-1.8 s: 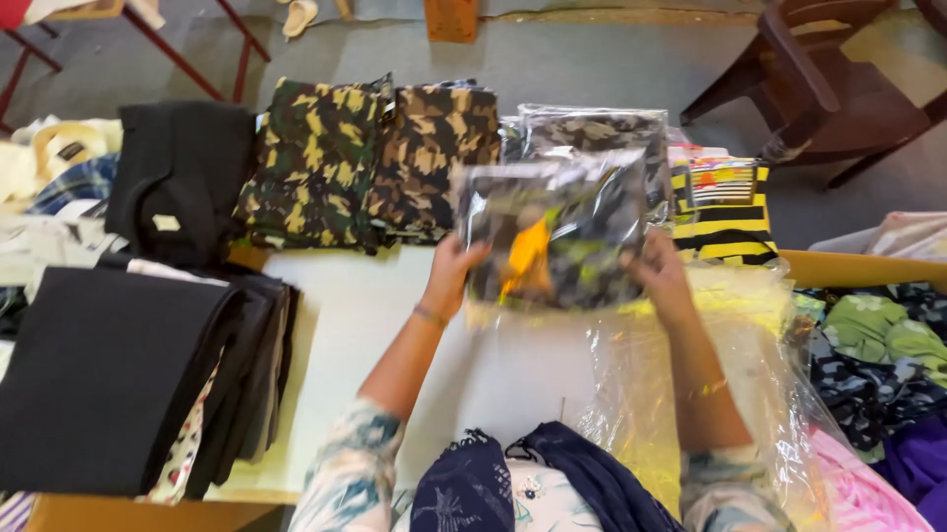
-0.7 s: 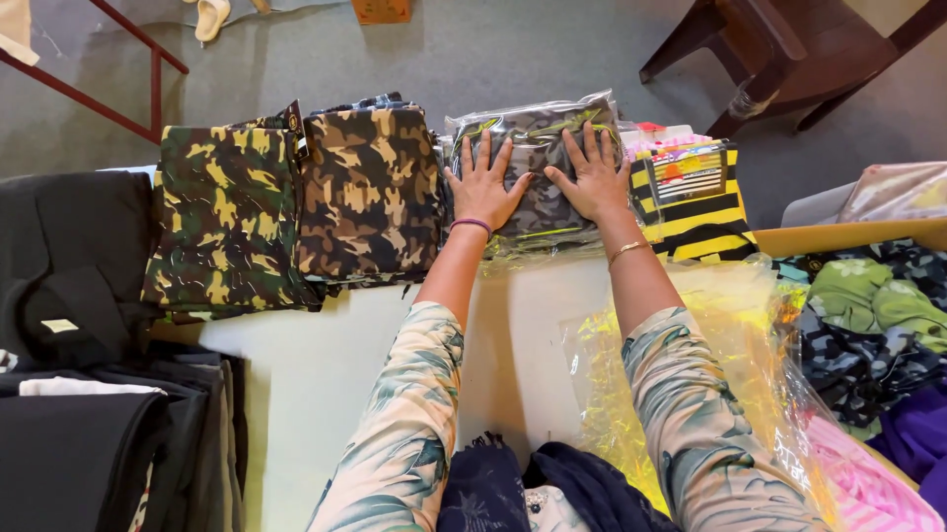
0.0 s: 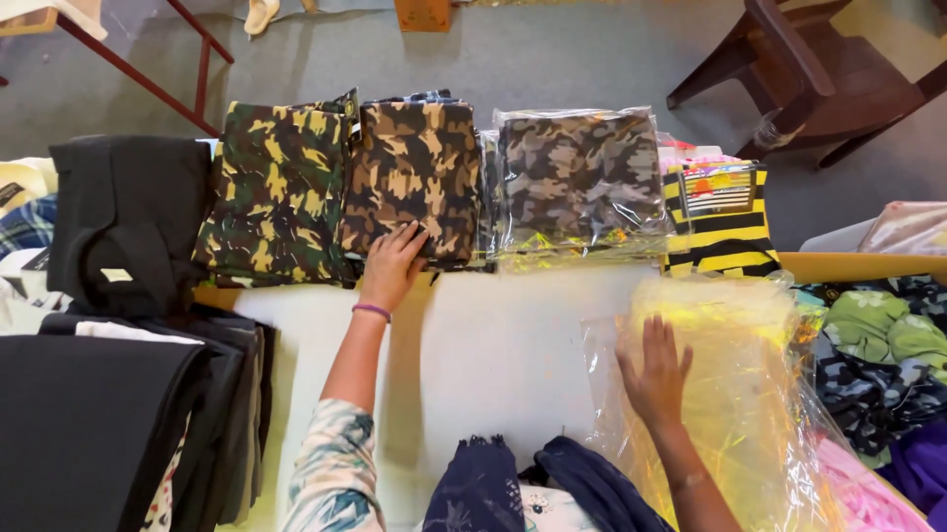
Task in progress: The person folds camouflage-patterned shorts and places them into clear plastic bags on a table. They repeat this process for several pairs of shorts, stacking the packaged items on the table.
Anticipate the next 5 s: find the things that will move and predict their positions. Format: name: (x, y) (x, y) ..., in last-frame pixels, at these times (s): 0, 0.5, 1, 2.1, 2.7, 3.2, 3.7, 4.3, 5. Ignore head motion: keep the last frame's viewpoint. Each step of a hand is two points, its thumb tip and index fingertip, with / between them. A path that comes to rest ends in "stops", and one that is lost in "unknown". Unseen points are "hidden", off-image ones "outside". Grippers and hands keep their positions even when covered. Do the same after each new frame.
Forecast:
brown camouflage shorts: (411, 180) (407, 204) (417, 357) (452, 383) (451, 390) (484, 393) (558, 380) (560, 380) (569, 412)
clear plastic bag: hidden (685, 439) (538, 403) (534, 413) (534, 413) (534, 413) (553, 381) (549, 390) (401, 400)
left hand: (429, 265)/(421, 231) (404, 240)/(405, 232) (393, 347)/(388, 338) (434, 409)/(409, 400) (419, 423)/(393, 390) (486, 425)/(498, 414) (472, 364)/(474, 361) (491, 399)/(476, 397) (399, 415)/(406, 384)
right hand: (618, 352)/(650, 317) (629, 401)/(629, 386) (469, 400)/(459, 382) (472, 404)/(462, 384) (470, 390)/(472, 391) (493, 401)/(504, 393) (555, 383)/(552, 384) (557, 382)/(552, 386) (562, 424)/(589, 432)

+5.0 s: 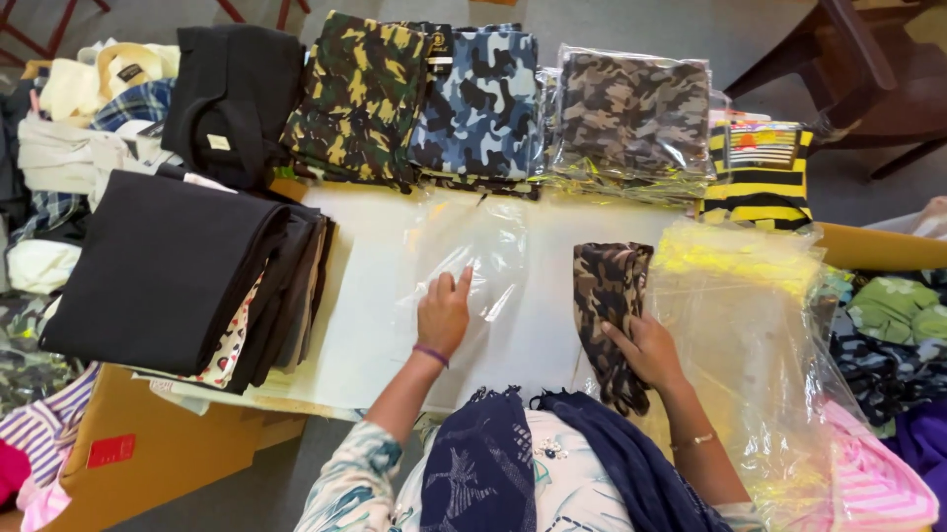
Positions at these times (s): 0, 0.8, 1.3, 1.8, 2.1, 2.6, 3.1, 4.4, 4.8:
brown camouflage shorts: (611, 321) (547, 375) (559, 338) (545, 318) (534, 315) (528, 305) (516, 296) (488, 293) (490, 293)
clear plastic bag: (468, 273) (478, 278) (440, 276) (454, 260) (458, 271) (484, 275) (488, 262) (480, 282) (487, 277)
left hand: (458, 296)/(469, 269) (475, 312)/(479, 291) (499, 336)/(495, 329) (525, 318)/(534, 286) (538, 327)/(552, 298) (546, 328)/(557, 300) (518, 334)/(498, 296) (469, 341)/(469, 323) (469, 340)/(469, 320)
right hand: (605, 326)/(627, 341) (560, 405)/(575, 389) (559, 350)/(573, 348) (544, 335)/(553, 329) (553, 315)/(555, 310) (537, 312)/(535, 295) (516, 296)/(534, 289) (464, 273)/(500, 240) (465, 264)/(504, 223)

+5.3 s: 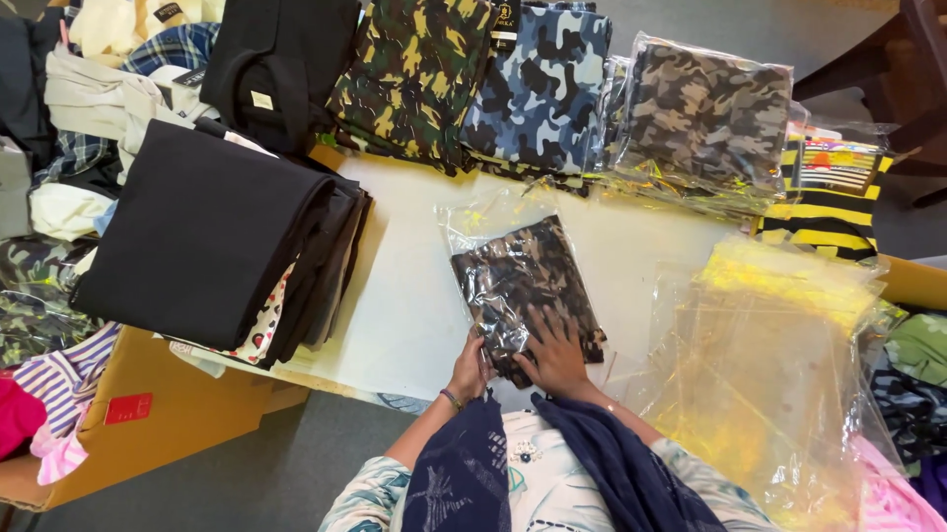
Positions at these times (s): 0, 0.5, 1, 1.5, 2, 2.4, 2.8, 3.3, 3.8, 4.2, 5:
brown camouflage shorts: (527, 299) (498, 267) (504, 302) (499, 295) (478, 262) (478, 249) (478, 249) (474, 251) (495, 259) (543, 264) (531, 287)
clear plastic bag: (518, 281) (504, 280) (494, 285) (495, 287) (487, 274) (487, 270) (480, 258) (472, 253) (491, 257) (539, 259) (527, 290)
left hand: (480, 341)/(486, 318) (489, 352)/(479, 327) (479, 353)/(475, 338) (478, 356)/(477, 341) (483, 359)/(482, 341) (473, 360)/(479, 328) (448, 341)/(468, 318) (428, 315)/(433, 313) (492, 315)/(501, 290) (487, 274)/(481, 253) (474, 299)/(468, 293)
right hand: (517, 357)/(524, 331) (490, 307)/(490, 278) (482, 294)/(507, 243) (503, 324)/(511, 294) (483, 296)/(484, 264) (572, 337)/(564, 326) (585, 295)/(568, 280) (541, 280)/(548, 288) (548, 284)/(545, 288) (688, 269)/(674, 263) (582, 292)/(601, 269)

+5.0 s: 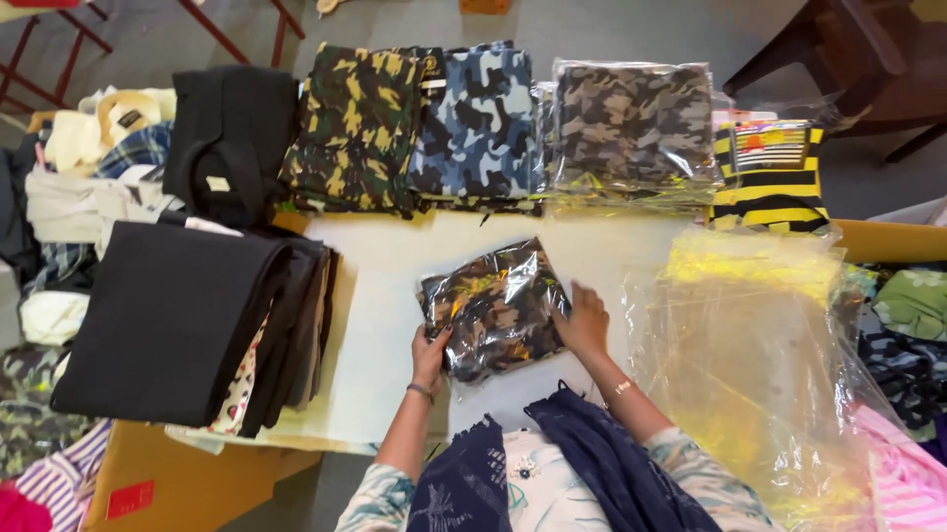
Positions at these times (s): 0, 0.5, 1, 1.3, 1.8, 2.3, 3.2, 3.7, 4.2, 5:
brown camouflage shorts: (496, 309) (579, 248) (632, 117) (634, 121) (642, 110) stops
clear plastic bag: (496, 312) (577, 251) (630, 122) (632, 125) (641, 115) stops
blue camouflage shorts: (472, 124) (472, 124) (472, 124) (472, 124) (472, 124) (472, 124) (472, 124) (472, 124) (472, 124) (536, 334)
clear plastic bag: hidden hidden hidden hidden (745, 349) (647, 325) (482, 301) (516, 315) (527, 320) (527, 320)
left hand: (449, 327)/(444, 322) (512, 261)/(509, 240) (573, 116)/(564, 116) (581, 113)/(554, 105) (500, 240)/(487, 218) (522, 312)/(537, 310) (435, 316)/(470, 294) (536, 376)/(535, 355) (474, 199)/(474, 174) (520, 309)/(531, 293)
right hand: (550, 304)/(566, 279) (644, 285)/(644, 271) (694, 151)/(707, 133) (695, 161)/(710, 139) (697, 334)/(745, 322) (586, 324)/(580, 295) (582, 323)/(583, 293) (538, 328)/(539, 291) (551, 346)/(549, 322) (566, 317)/(589, 274)

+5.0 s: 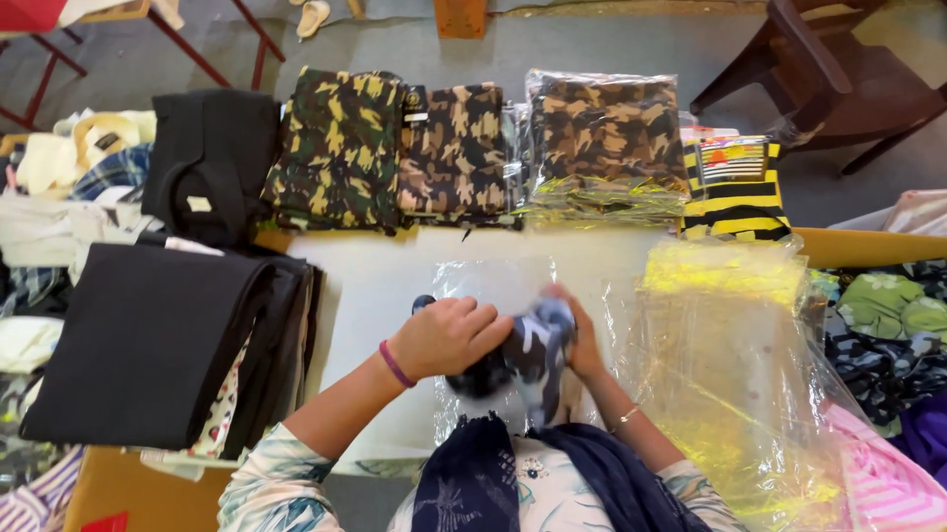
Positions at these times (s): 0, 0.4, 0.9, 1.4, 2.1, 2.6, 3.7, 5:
blue camouflage shorts: (511, 355) (494, 313) (498, 308) (498, 298) (499, 304) (502, 313) (581, 318) (534, 388)
clear plastic bag: (500, 343) (500, 343) (500, 343) (500, 343) (500, 343) (500, 343) (422, 332) (432, 307)
left hand: (491, 330)/(501, 315) (440, 255)/(421, 229) (465, 347)/(438, 326) (488, 335)/(487, 332) (490, 346)/(502, 327) (459, 349)/(437, 339) (446, 373)/(431, 343) (474, 346)/(472, 344)
right hand: (541, 336)/(563, 293) (538, 310)/(537, 304) (526, 324)/(544, 308) (557, 331)/(569, 312) (551, 359)/(558, 323) (544, 339)/(567, 312) (566, 319)/(575, 309) (558, 404)/(528, 390)

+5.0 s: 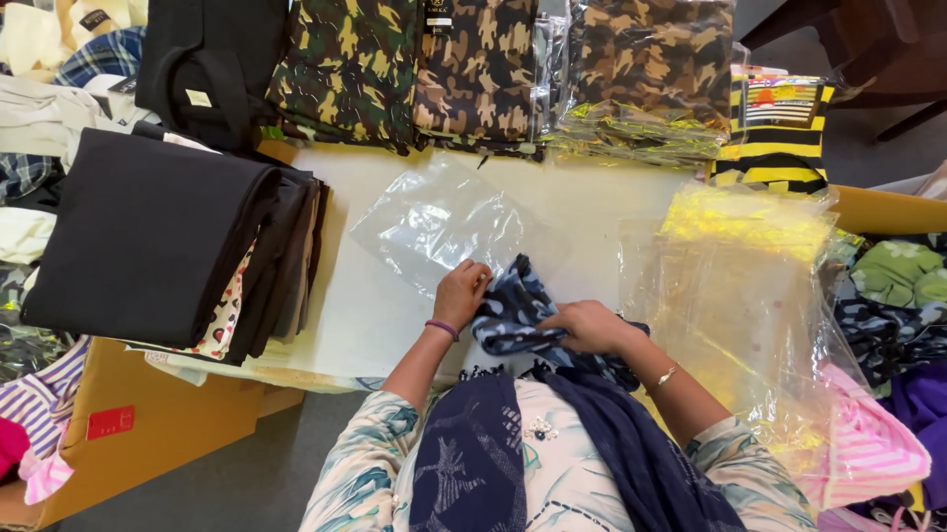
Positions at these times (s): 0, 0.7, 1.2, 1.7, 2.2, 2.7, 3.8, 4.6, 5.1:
blue camouflage shorts: (545, 325) (547, 295) (519, 261) (514, 270) (484, 251) (480, 249) (479, 245) (462, 237) (462, 268)
clear plastic bag: (447, 236) (501, 225) (501, 222) (484, 241) (462, 235) (466, 235) (487, 255) (464, 240) (463, 269)
left hand: (487, 280)/(485, 278) (543, 292)/(548, 279) (552, 310)/(555, 300) (522, 312)/(529, 300) (519, 308)/(529, 284) (515, 305)/(521, 286) (488, 335)/(496, 296) (445, 329)/(446, 324) (451, 270)/(445, 255)
right hand: (566, 343)/(538, 327) (553, 313)/(548, 300) (526, 280)/(526, 247) (501, 281)/(499, 236) (445, 270)/(457, 220) (443, 251)/(447, 210) (562, 296)/(559, 279) (551, 291)/(545, 282) (499, 283)/(498, 253)

